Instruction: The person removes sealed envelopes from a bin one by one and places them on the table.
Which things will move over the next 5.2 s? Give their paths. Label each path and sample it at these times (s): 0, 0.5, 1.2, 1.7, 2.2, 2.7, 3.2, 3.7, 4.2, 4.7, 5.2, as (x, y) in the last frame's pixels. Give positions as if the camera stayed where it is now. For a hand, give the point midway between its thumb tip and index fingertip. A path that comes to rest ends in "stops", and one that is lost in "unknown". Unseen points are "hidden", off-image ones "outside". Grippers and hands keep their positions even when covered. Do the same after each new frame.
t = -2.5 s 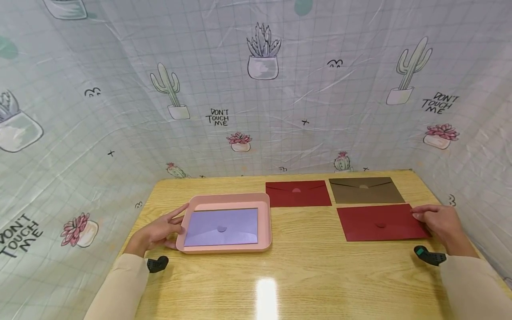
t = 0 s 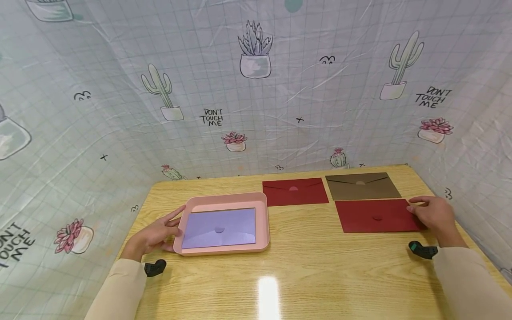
right hand: (411, 206) (410, 205) (365, 196) (352, 196) (340, 199) (329, 202) (317, 207) (307, 210) (295, 211) (283, 212) (275, 215)

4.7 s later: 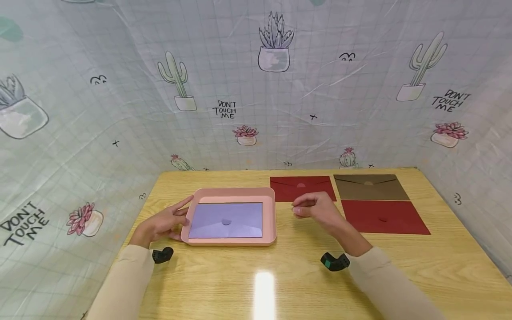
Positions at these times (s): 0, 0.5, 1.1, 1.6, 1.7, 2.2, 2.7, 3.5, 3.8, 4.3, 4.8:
right hand: (292, 208) (284, 211) (273, 212) (266, 212) (265, 212) (260, 208) (259, 203) (260, 199) (260, 202) (256, 210) (249, 214)

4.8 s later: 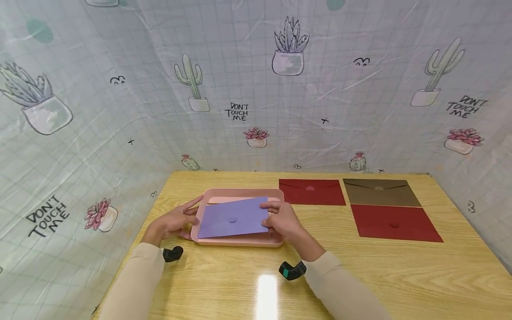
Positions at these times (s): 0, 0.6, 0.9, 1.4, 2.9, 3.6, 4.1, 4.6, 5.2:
lavender envelope: (234, 218) (234, 218) (237, 216) (247, 213) (293, 208) (309, 209) (317, 210) (326, 210) (326, 215)
right hand: (259, 215) (263, 215) (267, 212) (278, 209) (325, 209) (339, 210) (346, 211) (355, 212) (356, 216)

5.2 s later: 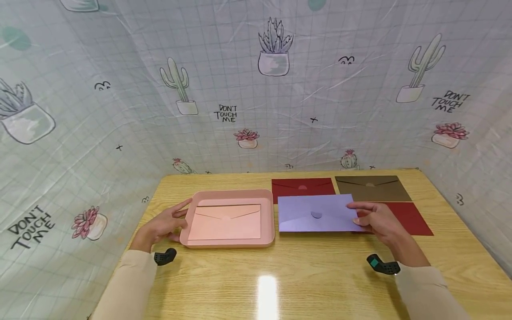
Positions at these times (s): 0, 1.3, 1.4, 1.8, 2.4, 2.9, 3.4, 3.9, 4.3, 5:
lavender envelope: (318, 213) (313, 220) stops
right hand: (347, 214) (343, 219) stops

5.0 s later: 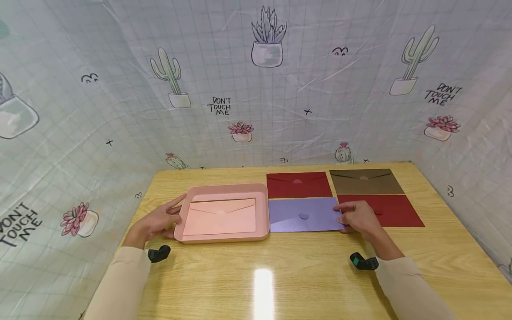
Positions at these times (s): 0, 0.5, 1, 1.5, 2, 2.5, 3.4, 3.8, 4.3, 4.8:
right hand: (335, 215) (335, 217) (336, 215) (336, 215) (336, 215) (338, 215) (316, 210) (307, 211) (298, 212) (288, 212)

